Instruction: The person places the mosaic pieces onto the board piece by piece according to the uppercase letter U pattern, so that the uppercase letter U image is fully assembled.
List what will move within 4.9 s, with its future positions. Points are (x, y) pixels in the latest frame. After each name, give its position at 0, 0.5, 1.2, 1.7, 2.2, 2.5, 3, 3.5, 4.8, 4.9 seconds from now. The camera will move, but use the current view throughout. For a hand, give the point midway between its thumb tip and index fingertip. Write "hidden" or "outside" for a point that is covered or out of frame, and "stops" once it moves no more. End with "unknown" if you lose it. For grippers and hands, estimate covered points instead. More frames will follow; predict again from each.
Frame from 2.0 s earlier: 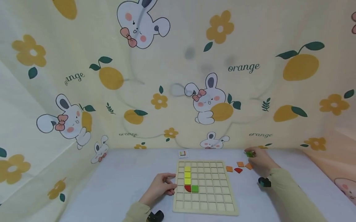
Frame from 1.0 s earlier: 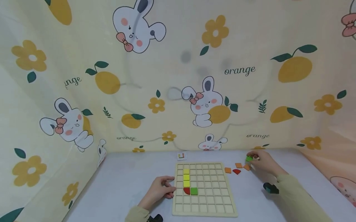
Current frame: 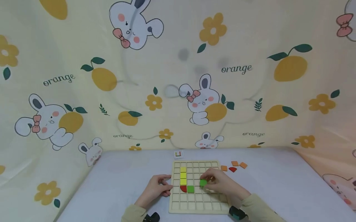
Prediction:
green square tile: (203, 183) (199, 187) (199, 190) (200, 191) (204, 186) stops
right hand: (205, 182) (200, 186) (201, 189) (201, 190) (206, 185) (212, 179) (231, 168) (238, 164) (234, 164) (235, 165)

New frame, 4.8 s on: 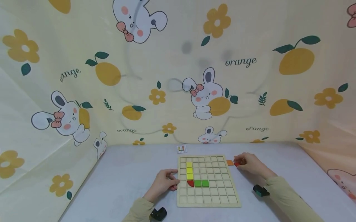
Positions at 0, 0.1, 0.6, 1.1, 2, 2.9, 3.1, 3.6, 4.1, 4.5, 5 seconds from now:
red quarter-circle tile: (237, 163) (237, 164) (242, 168) (231, 169) (215, 181) (213, 182) stops
right hand: (238, 164) (239, 165) (242, 167) (233, 167) (216, 178) (214, 180) stops

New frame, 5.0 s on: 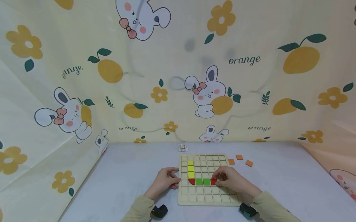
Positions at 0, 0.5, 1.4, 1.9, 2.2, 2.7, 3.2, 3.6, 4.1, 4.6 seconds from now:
orange square tile: (249, 163) (249, 163) (249, 163) (249, 163) (250, 163) (250, 164) (247, 163) (233, 163) (219, 169) (214, 172)
right hand: (216, 181) (216, 181) (248, 162) (252, 162) (253, 163) (253, 164) (248, 163) (234, 162) (221, 169) (216, 172)

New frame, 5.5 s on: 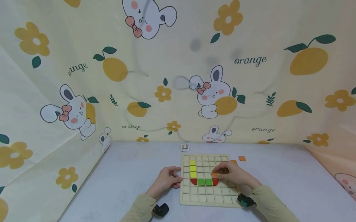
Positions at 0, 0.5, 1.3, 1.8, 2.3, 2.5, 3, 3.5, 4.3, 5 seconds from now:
orange square tile: (234, 162) (234, 162) (234, 162) (235, 163) (236, 162) (234, 160) (215, 167) stops
right hand: (218, 174) (219, 172) (239, 163) (239, 163) (240, 162) (237, 161) (219, 167) (218, 168) (219, 168) (230, 159)

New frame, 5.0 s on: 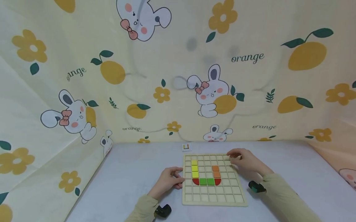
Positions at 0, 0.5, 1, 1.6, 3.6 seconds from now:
right hand: (232, 158) (246, 155) stops

